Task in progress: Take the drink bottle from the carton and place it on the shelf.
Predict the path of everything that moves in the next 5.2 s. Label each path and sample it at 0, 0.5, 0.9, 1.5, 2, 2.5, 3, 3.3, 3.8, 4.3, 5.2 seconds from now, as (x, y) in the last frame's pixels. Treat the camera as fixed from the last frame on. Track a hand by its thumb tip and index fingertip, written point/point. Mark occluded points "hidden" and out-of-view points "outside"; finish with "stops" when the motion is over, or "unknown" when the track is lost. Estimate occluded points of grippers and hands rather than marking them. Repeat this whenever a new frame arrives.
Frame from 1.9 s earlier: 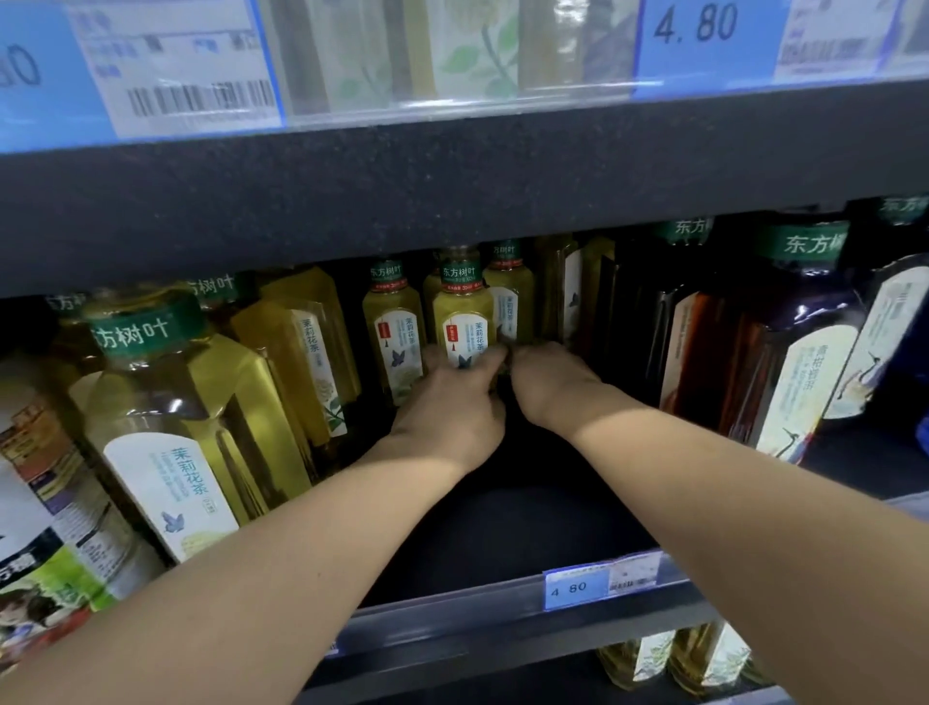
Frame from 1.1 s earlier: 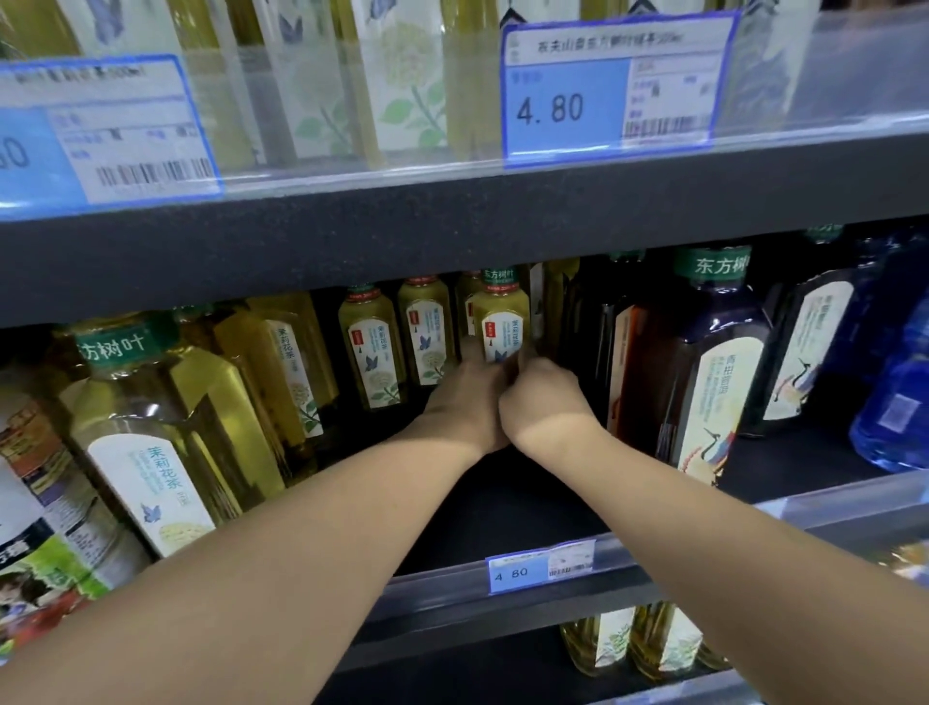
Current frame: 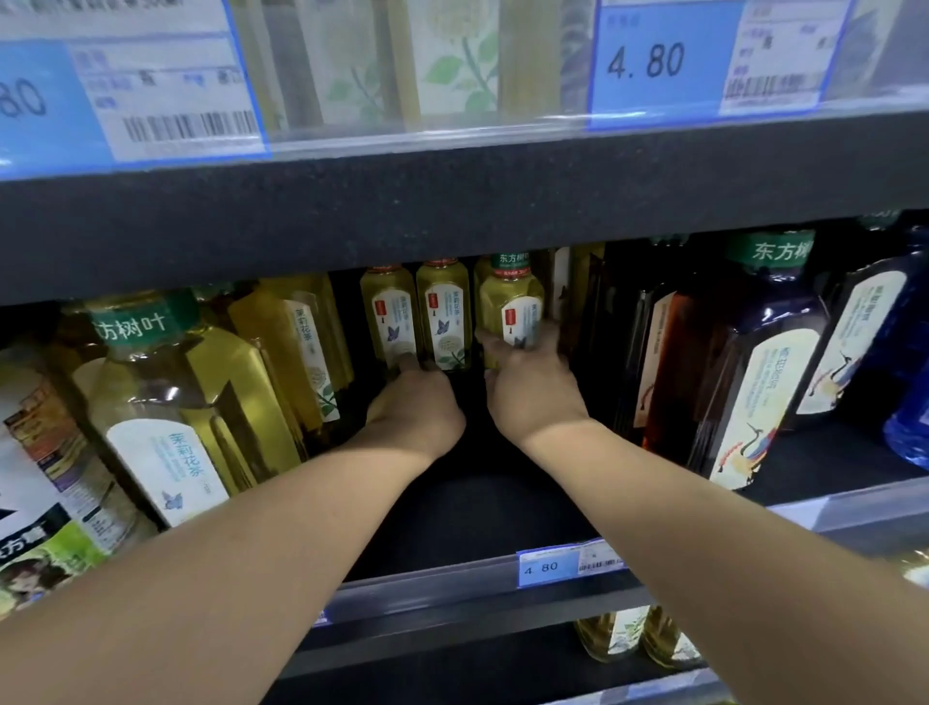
small yellow tea bottle: (512, 314) (518, 346) stops
small yellow tea bottle: hidden hidden outside outside outside outside outside hidden hidden (381, 474) (396, 437)
small yellow tea bottle: hidden hidden outside outside outside outside outside hidden hidden (498, 455) (498, 411)
left hand: (440, 410)/(423, 369) (472, 431)/(470, 421) (524, 653)/(513, 628) outside outside outside outside outside (500, 595)/(412, 437) (416, 364)/(380, 354) (459, 546)/(438, 476)
right hand: (496, 369)/(484, 323) (506, 400)/(499, 358) (645, 653)/(605, 597) outside outside outside outside outside (624, 562)/(668, 396) (452, 321)/(498, 332) (495, 541)/(491, 467)

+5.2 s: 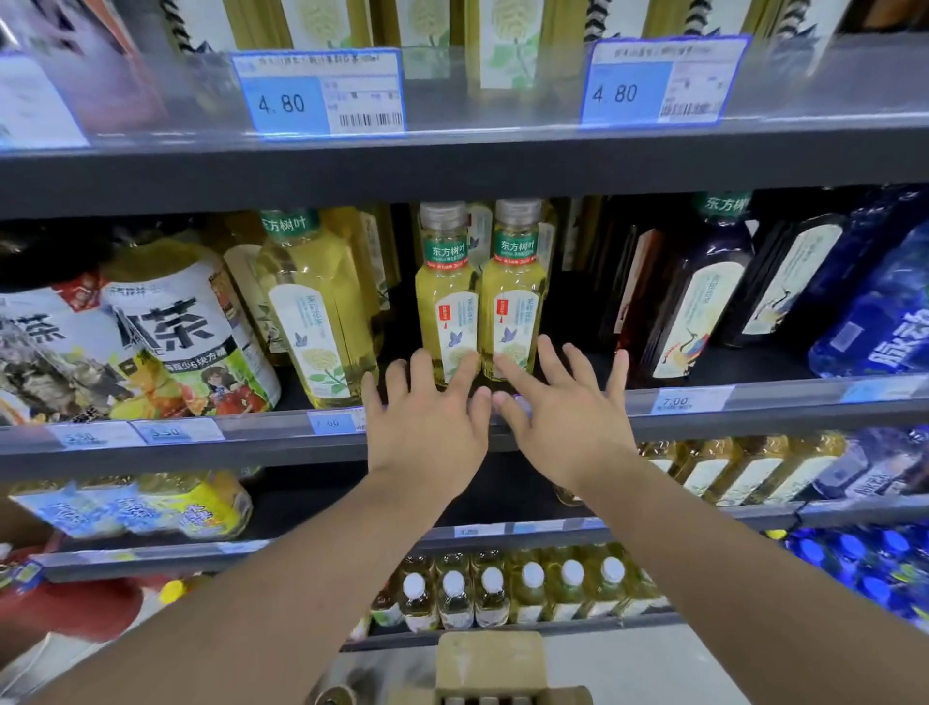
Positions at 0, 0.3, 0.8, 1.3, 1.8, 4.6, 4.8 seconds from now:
small yellow tea bottle: (447, 308) (439, 286) (435, 256) stops
small yellow tea bottle: (512, 302) (497, 286) (481, 255) (481, 248) (469, 245) stops
small yellow tea bottle: hidden hidden hidden hidden hidden (486, 574) (459, 450)
small yellow tea bottle: hidden hidden hidden hidden hidden (550, 576) (539, 465)
left hand: (478, 388)/(466, 347) (464, 355)/(450, 321) (465, 323)/(424, 286) (462, 305)/(416, 273) (470, 323)/(471, 302) (507, 551)/(472, 472) (487, 434)/(467, 378)
right hand: (501, 389)/(503, 345) (487, 353)/(492, 316) (481, 309)/(483, 283) (499, 316)/(480, 289) (512, 303)/(500, 270) (541, 549)/(556, 525) (529, 436)/(557, 399)

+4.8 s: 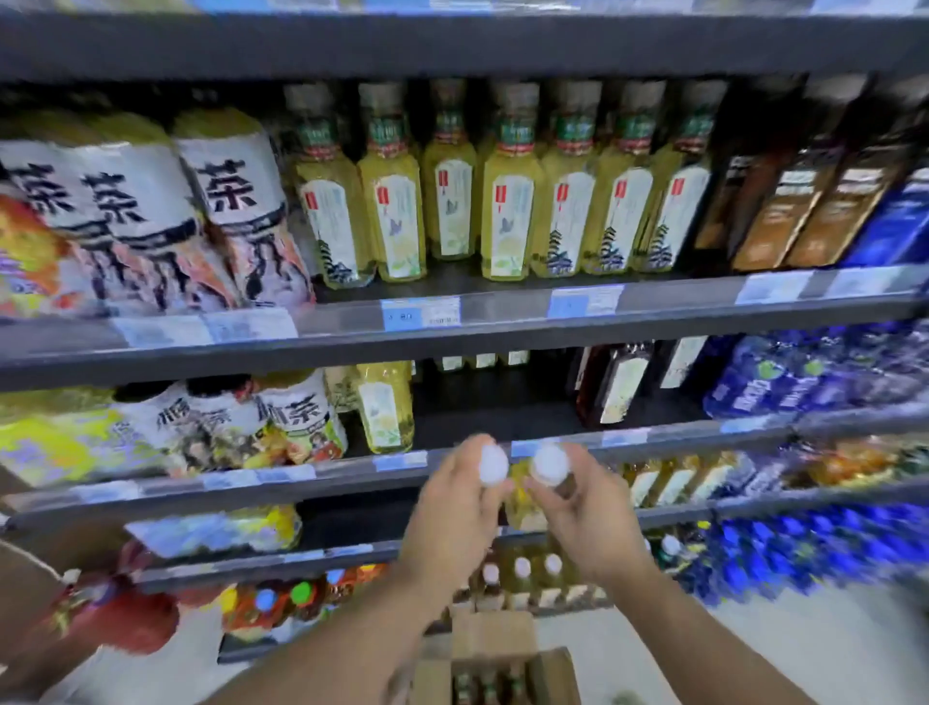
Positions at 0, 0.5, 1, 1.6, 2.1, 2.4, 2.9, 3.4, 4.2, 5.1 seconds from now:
small yellow tea bottle: (491, 487) (475, 405) (486, 386) (479, 377) (484, 372) (491, 370) (488, 355) (486, 354) (484, 363) (484, 363)
small yellow tea bottle: (533, 494) (523, 405) (525, 393) (522, 381) (527, 372) (532, 368) (528, 353) (523, 349) (518, 365) (518, 365)
left hand: (505, 478)/(492, 447) (498, 398)/(482, 367) (499, 353)/(474, 358) (495, 362)/(462, 350) (495, 401)/(466, 375) (500, 395)/(471, 372) (498, 379)/(469, 357) (492, 379)/(473, 371) (518, 602)/(513, 589) outside/(475, 698)
right hand: (527, 479)/(541, 461) (517, 385)/(532, 370) (521, 353)/(535, 346) (505, 412)/(537, 380) (510, 398)/(543, 372) (517, 393)/(546, 367) (515, 376)/(541, 360) (515, 374)/(531, 367) (551, 588)/(558, 590) outside/(509, 683)

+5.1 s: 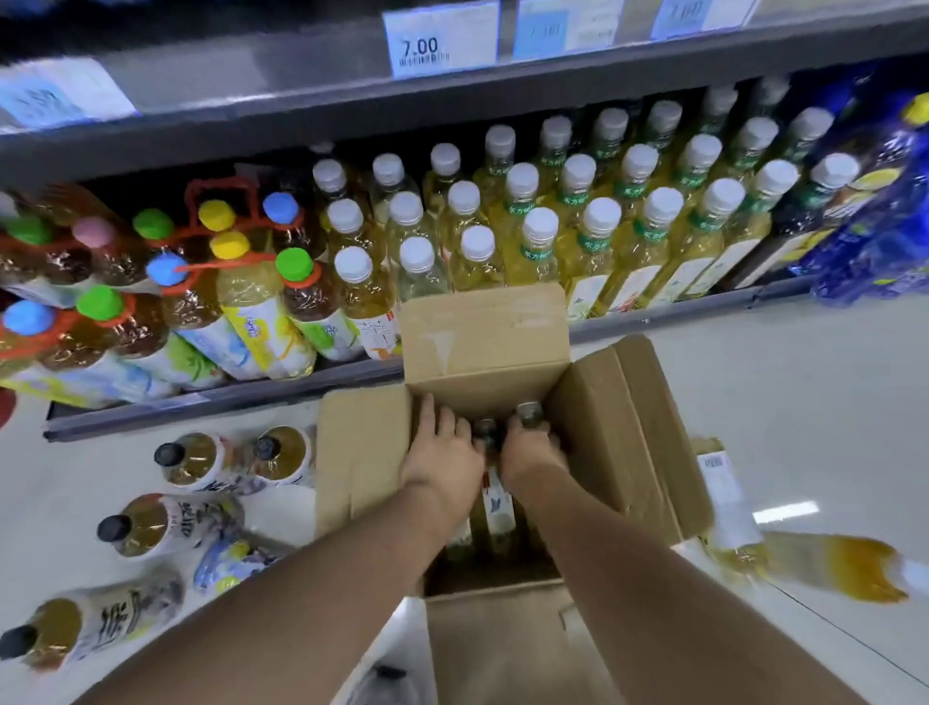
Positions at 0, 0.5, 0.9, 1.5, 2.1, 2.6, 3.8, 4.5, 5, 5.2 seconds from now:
small yellow tea bottle: (537, 472) (525, 502) (581, 548) (549, 447) (570, 470) hidden hidden hidden hidden hidden
left hand: (460, 463)/(462, 437) (439, 464)/(441, 457) (440, 518)/(448, 507) (492, 453)/(488, 448) (513, 443)/(495, 434) unknown
right hand: (514, 444)/(517, 417) (508, 450)/(521, 414) (584, 462)/(584, 410) (557, 431)/(548, 391) (574, 444)/(578, 415) unknown

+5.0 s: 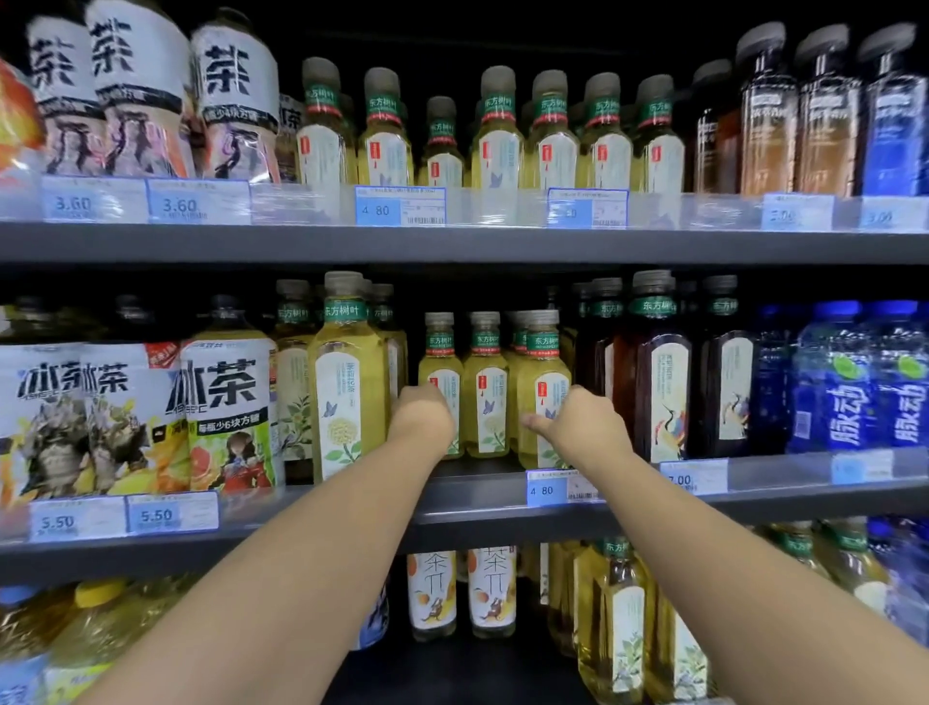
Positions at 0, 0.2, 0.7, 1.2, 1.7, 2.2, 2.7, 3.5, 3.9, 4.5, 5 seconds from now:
small yellow tea bottle: hidden hidden hidden outside outside outside outside outside outside (423, 386) (435, 411)
small yellow tea bottle: hidden hidden hidden outside outside outside outside hidden hidden (534, 386) (490, 405)
left hand: (425, 423)/(419, 415) (441, 423)/(426, 409) (490, 577)/(476, 531) outside outside outside outside outside outside (462, 406)/(422, 358) (464, 418)/(419, 398)
right hand: (522, 412)/(563, 410) (525, 412)/(567, 407) (576, 602)/(599, 558) outside outside outside outside outside outside/(519, 652) (538, 353)/(519, 326) (505, 422)/(477, 372)

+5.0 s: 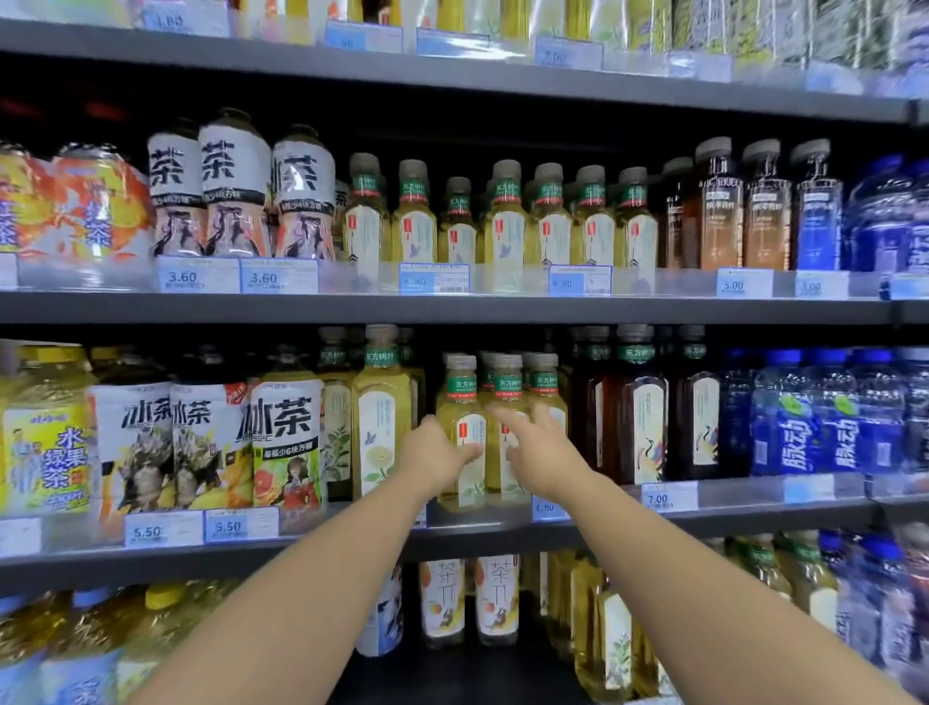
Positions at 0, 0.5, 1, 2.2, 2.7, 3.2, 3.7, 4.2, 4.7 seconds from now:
small yellow tea bottle: (505, 436) (507, 433) (508, 429) hidden hidden hidden hidden (505, 410) (505, 410)
small yellow tea bottle: outside outside outside outside outside outside outside outside (514, 590)
small yellow tea bottle: outside outside outside outside outside outside outside outside (630, 629)
left hand: (479, 445)/(439, 428) (455, 460)/(445, 458) (456, 460)/(454, 461) outside outside outside outside outside (559, 594)/(494, 525)
right hand: (513, 449)/(490, 406) (513, 467)/(508, 465) (528, 459)/(529, 476) outside unknown

